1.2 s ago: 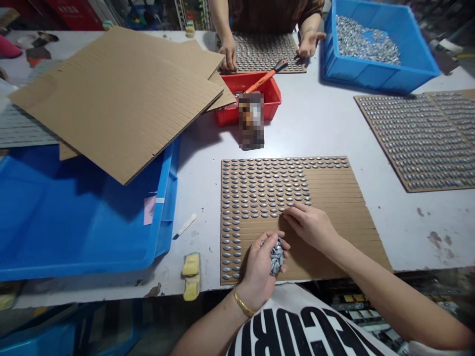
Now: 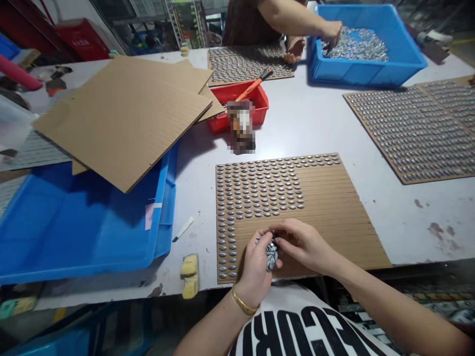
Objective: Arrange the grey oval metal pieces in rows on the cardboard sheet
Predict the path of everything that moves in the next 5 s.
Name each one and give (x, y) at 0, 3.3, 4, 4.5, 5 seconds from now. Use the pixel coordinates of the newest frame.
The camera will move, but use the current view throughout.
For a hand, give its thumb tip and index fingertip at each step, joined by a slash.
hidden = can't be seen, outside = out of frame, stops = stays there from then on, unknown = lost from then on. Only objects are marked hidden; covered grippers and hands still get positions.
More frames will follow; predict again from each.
handful of grey oval metal pieces: (271, 254) (365, 298) (269, 263) (275, 254) (278, 252)
left hand: (272, 232)/(275, 234) (374, 275)/(391, 287) (276, 241)/(280, 243) (280, 235)/(284, 232) (286, 233)/(287, 234)
right hand: (280, 240)/(271, 234) (406, 314)/(396, 307) (293, 217)/(285, 217) (292, 218)/(283, 215) (296, 235)/(283, 230)

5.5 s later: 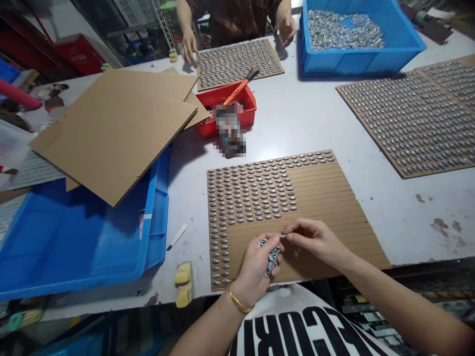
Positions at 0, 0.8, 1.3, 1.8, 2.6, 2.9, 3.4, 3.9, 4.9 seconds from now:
handful of grey oval metal pieces: (272, 258) (274, 254) (273, 252) (275, 254) (279, 253) (278, 254) (273, 259) (264, 267) (230, 274)
grey oval metal piece: (283, 234) (285, 215) stops
grey oval metal piece: hidden hidden hidden (284, 226) (294, 212) stops
grey oval metal piece: hidden hidden hidden hidden hidden hidden hidden (268, 247) (241, 236)
left hand: (278, 235)/(278, 240) (277, 235)/(279, 233) (272, 230)/(277, 230) (279, 236)/(282, 232) (280, 235)/(285, 231) (280, 234)/(282, 234) (274, 239)/(274, 239) (267, 246)/(265, 249) (229, 251)/(238, 249)
right hand: (289, 235)/(288, 237) (291, 217)/(284, 217) (292, 222)/(283, 217) (292, 230)/(283, 228) (306, 217)/(294, 215) (306, 219)/(294, 217) (306, 220)/(294, 219) (270, 250)/(269, 252) (248, 240)/(243, 240)

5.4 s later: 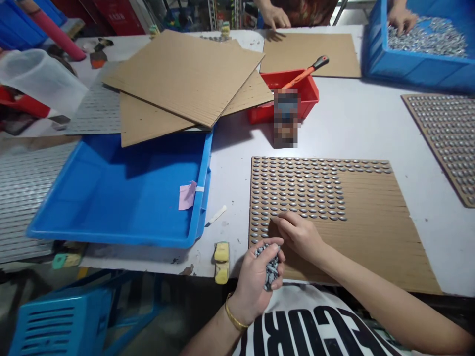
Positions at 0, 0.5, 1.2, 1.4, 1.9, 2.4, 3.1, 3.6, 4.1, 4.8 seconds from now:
handful of grey oval metal pieces: (271, 268) (268, 267) (271, 266) (269, 268) (269, 266) (280, 262) (284, 265) (285, 266) (288, 264) (290, 262)
grey oval metal piece: hidden hidden hidden hidden hidden (290, 240) (283, 219) stops
grey oval metal piece: hidden hidden hidden hidden hidden hidden hidden hidden (297, 244) (293, 219)
left hand: (276, 246)/(279, 243) (272, 243)/(275, 241) (276, 245)/(276, 243) (274, 247)/(274, 244) (275, 246)/(275, 241) (289, 243)/(284, 244) (288, 245)/(287, 240) (285, 243)/(290, 243) (294, 245)/(291, 246) (286, 239)/(297, 238)
right hand: (283, 225)/(273, 222) (280, 224)/(275, 227) (281, 221)/(273, 223) (282, 221)/(275, 221) (283, 222)/(275, 221) (295, 245)/(291, 241) (293, 224)/(282, 222) (289, 221)/(285, 224) (311, 253)/(297, 250) (304, 225)/(295, 223)

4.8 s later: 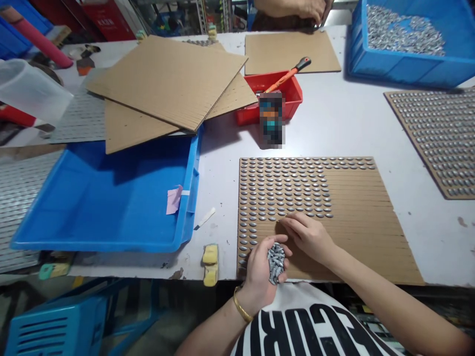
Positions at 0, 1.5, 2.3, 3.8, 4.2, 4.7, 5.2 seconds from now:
handful of grey oval metal pieces: (275, 262) (276, 262) (288, 262) (288, 265) stops
grey oval metal piece: hidden hidden (294, 235) (290, 217) stops
left hand: (272, 240)/(283, 238) (268, 233)/(280, 241) (289, 237)/(298, 242) (294, 247)/(293, 247) stops
right hand: (291, 225)/(282, 224) (286, 240)/(276, 234) (309, 243)/(297, 236) (295, 222)/(295, 226) (297, 221)/(294, 223) stops

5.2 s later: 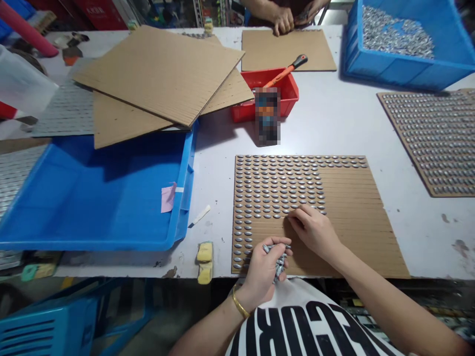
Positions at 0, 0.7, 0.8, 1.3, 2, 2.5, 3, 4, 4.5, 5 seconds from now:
handful of grey oval metal pieces: (279, 263) (284, 265) (283, 265) (283, 257) (290, 253) (292, 253) (289, 257) stops
grey oval metal piece: hidden hidden hidden hidden hidden (304, 237) (297, 215) (296, 215) stops
left hand: (285, 246)/(288, 243) (293, 247)/(293, 244) (291, 248)/(291, 244) (293, 242)/(289, 241) (302, 237)/(299, 236) (302, 235)/(299, 240) (290, 235)/(296, 237) stops
right hand: (294, 217)/(292, 221) (290, 216)/(288, 221) (290, 216)/(288, 220) (304, 246)/(296, 244) (310, 243)/(296, 234) (314, 239)/(307, 239) (304, 219)/(299, 221) (301, 217)/(298, 222) (305, 217)/(297, 217) (304, 217)/(293, 214)

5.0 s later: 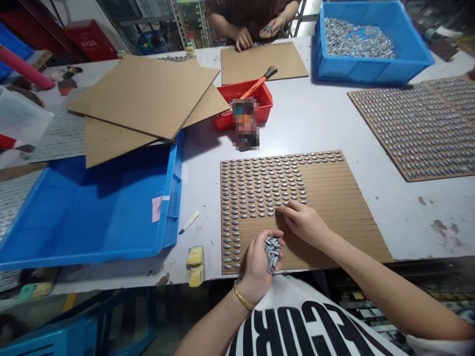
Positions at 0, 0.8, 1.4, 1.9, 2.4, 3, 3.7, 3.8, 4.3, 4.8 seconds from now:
handful of grey oval metal pieces: (272, 253) (277, 254) (281, 254) (266, 254) (261, 253) (271, 255) (273, 255) (274, 255) (285, 251) (290, 247)
grey oval metal piece: hidden hidden hidden (281, 241) (278, 239) (290, 213) (289, 212) (289, 213) (292, 210) (292, 210)
grey oval metal piece: hidden hidden hidden hidden hidden hidden hidden hidden (293, 236) (302, 232)
left hand: (269, 234)/(279, 234) (275, 232)/(282, 229) (279, 231)/(285, 231) (264, 233)/(268, 236) (260, 233)/(263, 231) (273, 236)/(275, 234) (275, 235)/(279, 231) (276, 236)/(279, 232) (291, 232)/(286, 237) (298, 231)/(294, 231)
right hand: (287, 214)/(277, 212) (289, 242)/(278, 234) (293, 239)/(285, 236) (297, 213)/(288, 211) (284, 243)/(278, 238) (301, 219)/(292, 217) (298, 220)/(288, 218) (298, 219)/(288, 218) (298, 240)/(292, 237) (308, 233)/(305, 237)

